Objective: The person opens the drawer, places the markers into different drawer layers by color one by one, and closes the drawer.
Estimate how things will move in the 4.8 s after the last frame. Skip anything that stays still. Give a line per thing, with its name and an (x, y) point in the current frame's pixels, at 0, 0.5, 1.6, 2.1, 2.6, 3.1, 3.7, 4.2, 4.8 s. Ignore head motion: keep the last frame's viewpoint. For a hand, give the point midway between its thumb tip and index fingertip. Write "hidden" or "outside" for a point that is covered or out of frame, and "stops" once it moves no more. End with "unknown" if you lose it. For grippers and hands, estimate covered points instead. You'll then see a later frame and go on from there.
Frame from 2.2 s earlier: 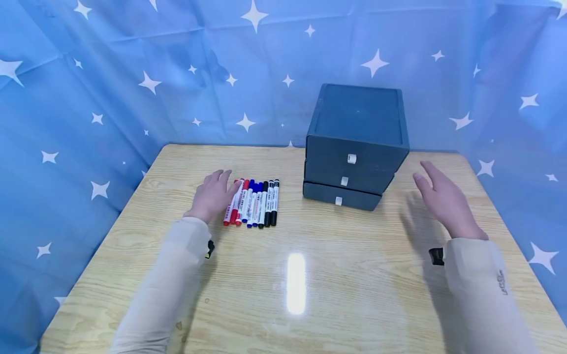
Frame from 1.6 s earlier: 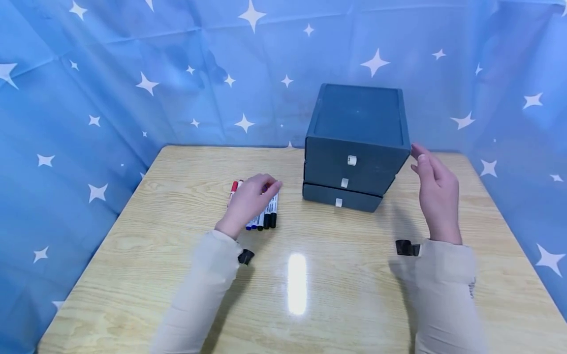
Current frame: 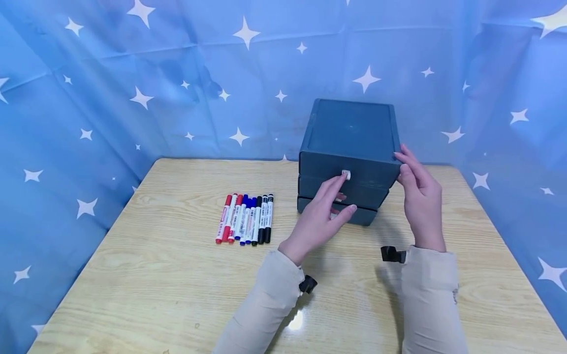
dark teal plastic drawer with white pull tab: (349, 171) (348, 172) (349, 177) (349, 183) (350, 193) stops
left hand: (359, 191) (360, 191) (354, 192) (353, 200) (356, 217) (347, 228) (355, 227) (349, 236) (298, 196)

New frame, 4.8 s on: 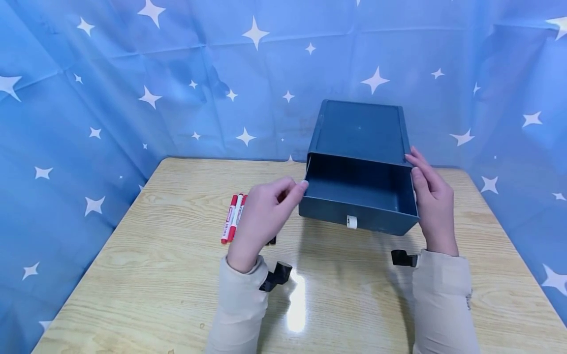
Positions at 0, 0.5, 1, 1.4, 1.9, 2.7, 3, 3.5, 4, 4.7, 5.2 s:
left hand: (307, 197) (295, 180) (288, 192) (287, 202) (286, 203) (292, 207) (295, 207) (297, 209) (296, 205) (298, 198) (299, 199)

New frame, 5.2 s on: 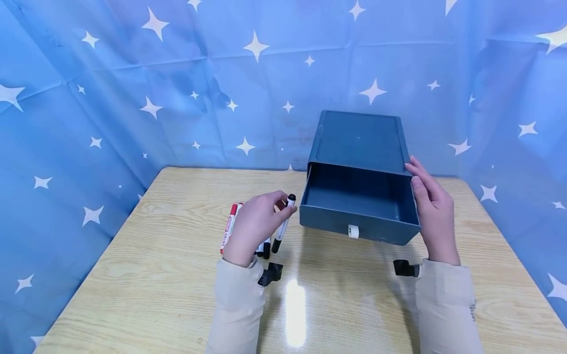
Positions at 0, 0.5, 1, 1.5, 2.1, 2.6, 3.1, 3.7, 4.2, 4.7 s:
white marker with black cap: (283, 224) (281, 211) (280, 191) (276, 190) (306, 191) (305, 197) (315, 198) (324, 205) (327, 205) (330, 206)
left hand: (300, 207) (294, 199) (287, 184) (266, 182) (297, 185) (304, 189) (306, 197) (309, 197) (313, 198) (315, 195)

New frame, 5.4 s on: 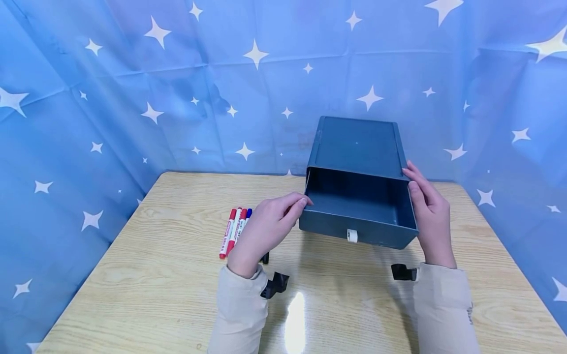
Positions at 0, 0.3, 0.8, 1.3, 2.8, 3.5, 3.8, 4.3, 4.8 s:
white marker with black cap and black label band: (268, 239) (268, 239) (268, 239) (268, 239) (268, 239) (278, 243) stops
left hand: (315, 205) (315, 204) (302, 197) (289, 195) (283, 217) (291, 224) (291, 225) (292, 225) (296, 232)

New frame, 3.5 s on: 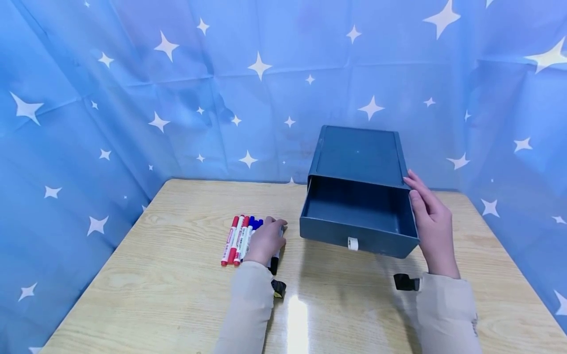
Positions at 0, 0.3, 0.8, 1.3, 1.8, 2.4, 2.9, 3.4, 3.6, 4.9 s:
white marker with black cap and black label band: (278, 249) (278, 249) (280, 247) (282, 249) (282, 252) (276, 243) (272, 237) (274, 231) (272, 228) (276, 196)
left hand: (293, 231) (293, 232) (293, 232) (297, 239) (301, 240) (294, 224) (285, 218) (285, 214) (284, 211) (278, 192)

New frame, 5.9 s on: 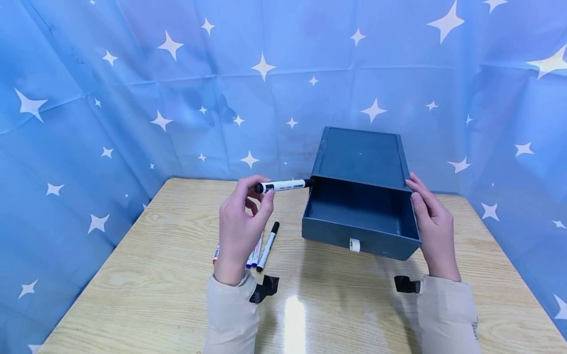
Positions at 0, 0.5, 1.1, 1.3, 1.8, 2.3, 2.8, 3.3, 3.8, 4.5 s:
white marker with black cap and black label band: (284, 185) (294, 194) (307, 207) (310, 205) (317, 204) (328, 211) (334, 215) (334, 216) (335, 218) (342, 221)
left hand: (277, 187) (289, 191) (302, 196) (303, 197) (307, 197) (313, 203) (318, 203) stops

